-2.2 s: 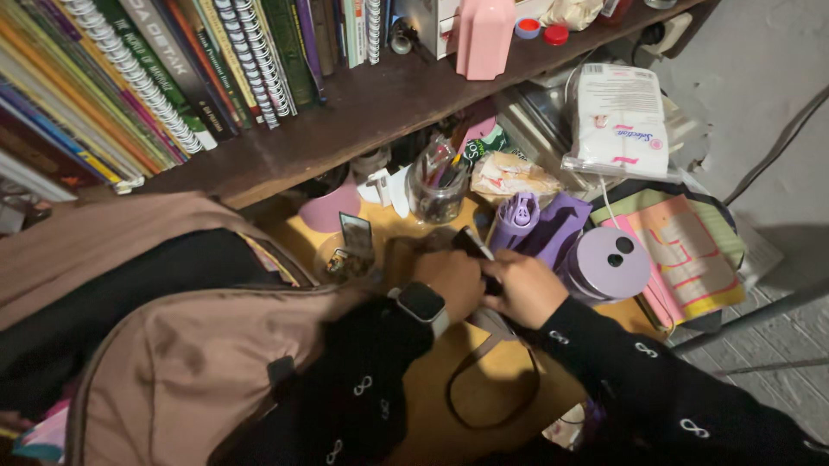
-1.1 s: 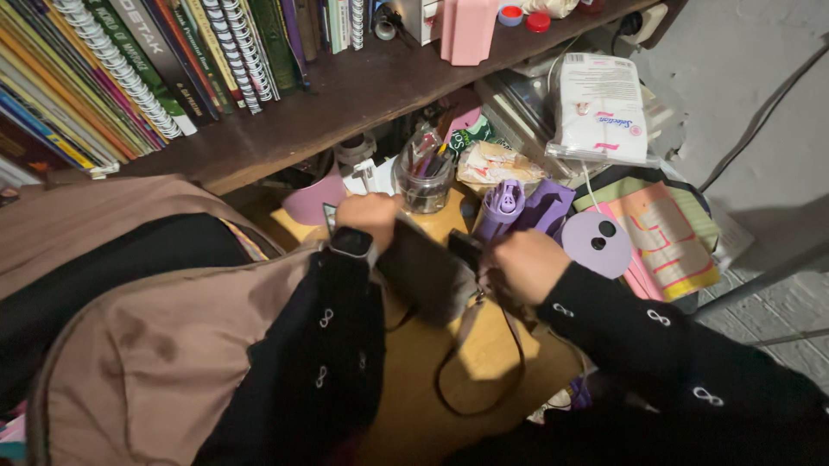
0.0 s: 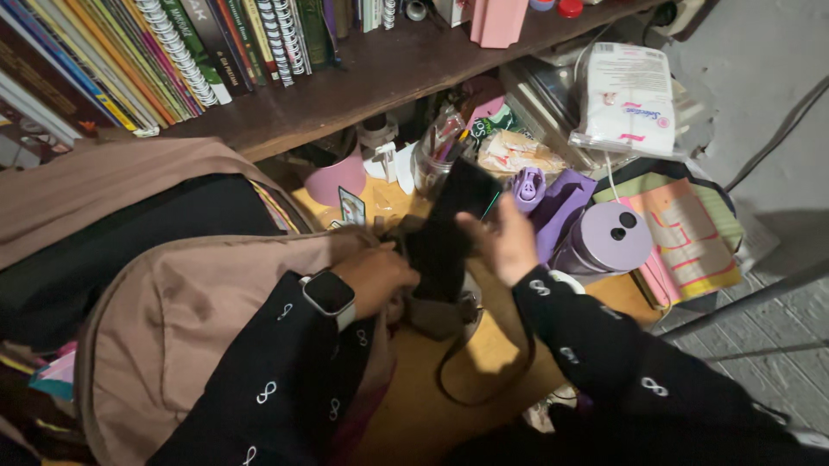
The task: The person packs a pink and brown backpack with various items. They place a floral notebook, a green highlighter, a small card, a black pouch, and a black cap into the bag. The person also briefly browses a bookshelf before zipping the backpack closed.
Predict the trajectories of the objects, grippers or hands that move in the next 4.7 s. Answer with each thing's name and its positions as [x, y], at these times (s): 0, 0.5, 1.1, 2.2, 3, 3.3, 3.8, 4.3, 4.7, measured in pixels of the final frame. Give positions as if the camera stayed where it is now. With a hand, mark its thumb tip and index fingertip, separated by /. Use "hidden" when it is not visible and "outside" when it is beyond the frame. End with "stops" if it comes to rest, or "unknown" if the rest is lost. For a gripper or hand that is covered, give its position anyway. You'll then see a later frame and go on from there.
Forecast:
taupe wristlet purse with strap: [435, 300] [434, 302] [437, 307] [441, 276] [454, 303] [458, 290] [473, 303] stops
black smartphone: [453, 228] [431, 265] hidden hidden hidden hidden hidden hidden hidden
left hand: [397, 283]/[408, 287] [401, 259]/[410, 256] [410, 285]/[416, 278] [503, 301]/[488, 286] [449, 243]/[431, 232] [431, 222]/[418, 206] [451, 171]/[467, 202] [478, 355]/[499, 242] [181, 268]/[281, 227]
right hand: [460, 221]/[478, 203] [447, 282]/[450, 256] [447, 303]/[440, 288] [495, 331]/[505, 302] [502, 300]/[509, 287] [509, 309]/[532, 302] [508, 230]/[513, 229] [507, 361]/[524, 253] outside/[164, 326]

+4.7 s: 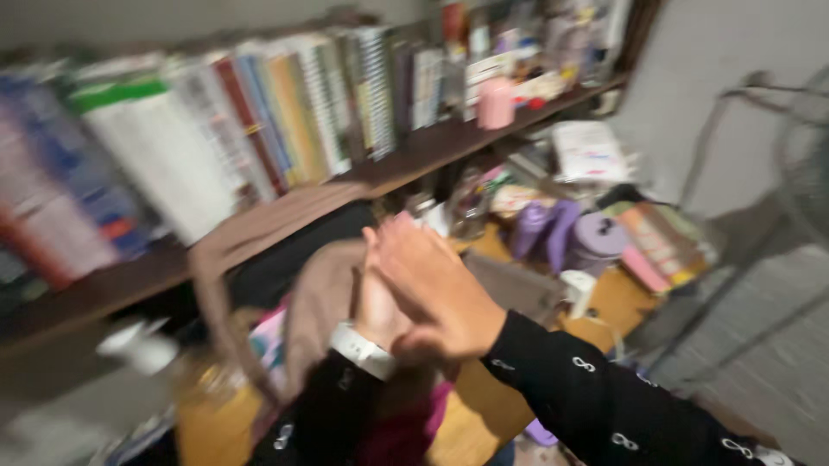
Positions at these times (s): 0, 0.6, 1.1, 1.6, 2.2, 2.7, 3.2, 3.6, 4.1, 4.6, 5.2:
dark gray zippered pouch: hidden hidden hidden [235, 388] [235, 388] [235, 388] [221, 396] outside outside [352, 347] [356, 321]
left hand: [372, 234]/[414, 218] outside outside outside outside outside outside outside outside [191, 414]/[155, 406] [354, 328]/[337, 294]
right hand: [410, 311]/[396, 240] [189, 451]/[157, 437] outside outside outside [199, 446]/[203, 444] [244, 418]/[249, 417] [117, 463]/[118, 461] [177, 416]/[165, 407] [369, 285]/[352, 275] [382, 294]/[363, 276]

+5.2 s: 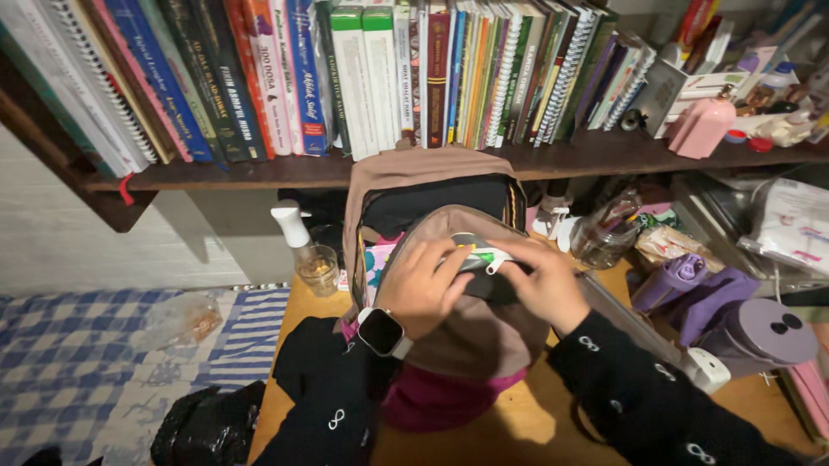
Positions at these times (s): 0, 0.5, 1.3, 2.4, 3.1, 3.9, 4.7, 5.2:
dark gray zippered pouch: [482, 269] [464, 263] [565, 167] hidden hidden hidden hidden hidden
pink and brown backpack: [447, 291] [452, 285] [454, 277] [441, 287] [470, 236] stops
left hand: [470, 279]/[469, 244] [453, 280]/[454, 270] [439, 375]/[444, 363] [355, 192]/[340, 181] [185, 180]/[129, 97] [494, 103]/[512, 42] [492, 75]/outside [442, 72]/outside
right hand: [500, 265]/[491, 242] [480, 290]/[476, 252] [586, 183]/[594, 149] [458, 209]/[456, 171] [285, 154]/[257, 77] [570, 143]/[601, 82] [503, 98]/[521, 14] [496, 90]/[520, 30]

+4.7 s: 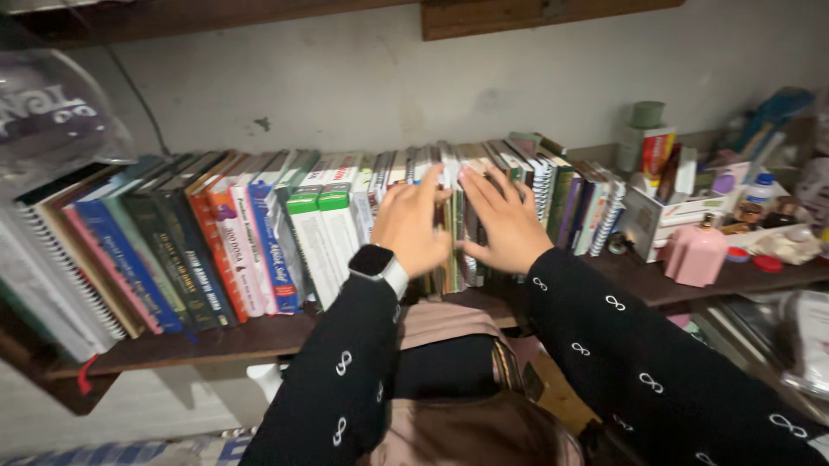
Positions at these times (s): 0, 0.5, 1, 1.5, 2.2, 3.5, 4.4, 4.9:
maroon hardcover book with gold trim: [395, 244] [395, 244] [395, 244] [395, 244] [395, 244] [395, 244] [410, 232] [402, 256]
left hand: [443, 235]/[440, 164] [396, 231]/[398, 168] [424, 211]/[443, 170] [424, 225]/[438, 208] [400, 211]/[425, 162] [364, 204]/[379, 180] [382, 192]/[375, 185] [363, 207]/[367, 150]
right hand: [463, 247]/[467, 175] [451, 245]/[466, 192] [454, 208]/[464, 163] [460, 217]/[460, 166] [465, 220]/[438, 174] [451, 201]/[406, 167] [423, 239]/[431, 204] [410, 228]/[379, 174]

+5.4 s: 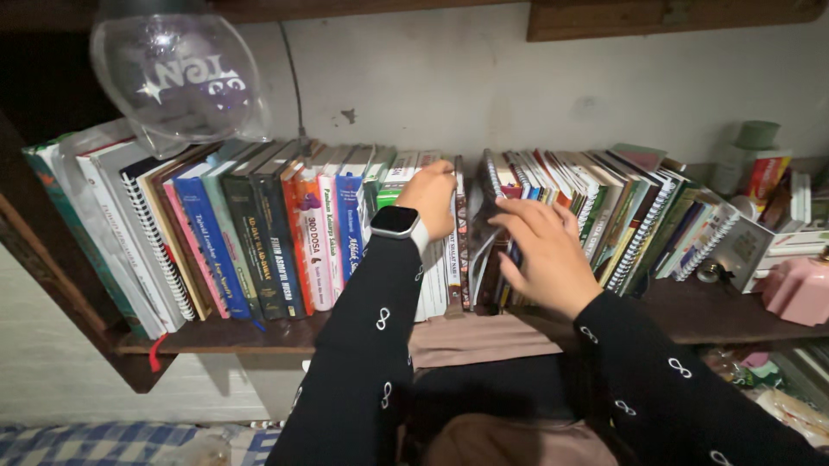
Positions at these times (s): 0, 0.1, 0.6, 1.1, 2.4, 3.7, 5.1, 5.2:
pink and brown backpack: [499, 404] [499, 404] [499, 404] [499, 404] [492, 455] [473, 451] [462, 461] [457, 459]
left hand: [442, 210]/[451, 190] [443, 212]/[452, 196] [443, 199]/[459, 171] [503, 207]/[489, 153] [524, 389]/[517, 358] outside [585, 430]/[580, 418] [593, 430]/[585, 415]
right hand: [501, 258]/[495, 220] [491, 253]/[486, 210] [470, 236]/[473, 191] [592, 225]/[618, 170] [642, 408]/[645, 402] outside [605, 440]/[596, 417] [594, 446]/[590, 401]

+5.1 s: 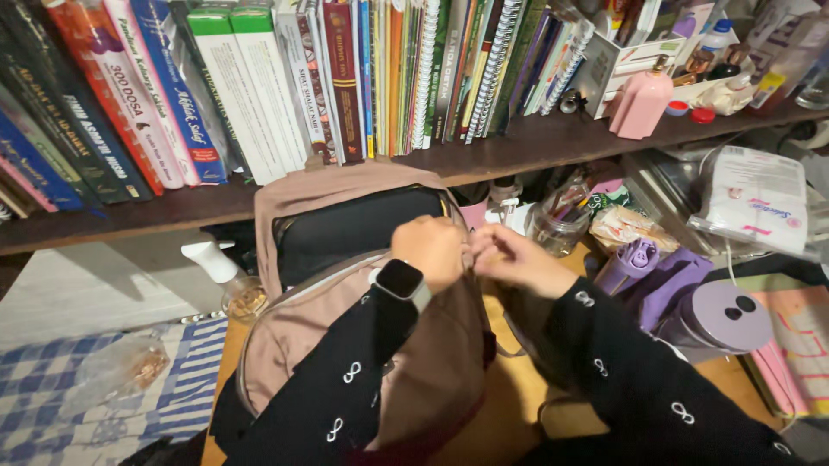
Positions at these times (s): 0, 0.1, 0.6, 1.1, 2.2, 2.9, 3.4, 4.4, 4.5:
taupe wristlet purse with strap: [534, 330] [534, 330] [534, 330] [534, 330] [534, 330] [534, 330] [534, 330] [541, 358] [549, 349]
black fabric cap: [231, 414] [231, 414] [231, 414] [231, 414] [231, 414] [231, 414] [251, 420] [249, 410] [249, 410]
pink and brown backpack: [369, 311] [364, 310] [394, 314] [394, 322] [406, 308] [397, 289] [416, 287] [392, 281] [392, 280]
left hand: [462, 259]/[459, 250] [467, 256]/[461, 246] [407, 190]/[392, 198] [308, 193]/[304, 207] [300, 257]/[288, 242] [300, 268]/[281, 255] [266, 421]/[269, 397] [411, 393]/[403, 355] [451, 417]/[458, 374]
right hand: [477, 263]/[471, 247] [469, 270]/[466, 234] [477, 245]/[487, 229] [408, 205]/[405, 192] [496, 214]/[499, 200] [447, 246]/[464, 222] [358, 370]/[348, 352] [548, 329]/[564, 293] [557, 345]/[573, 301]

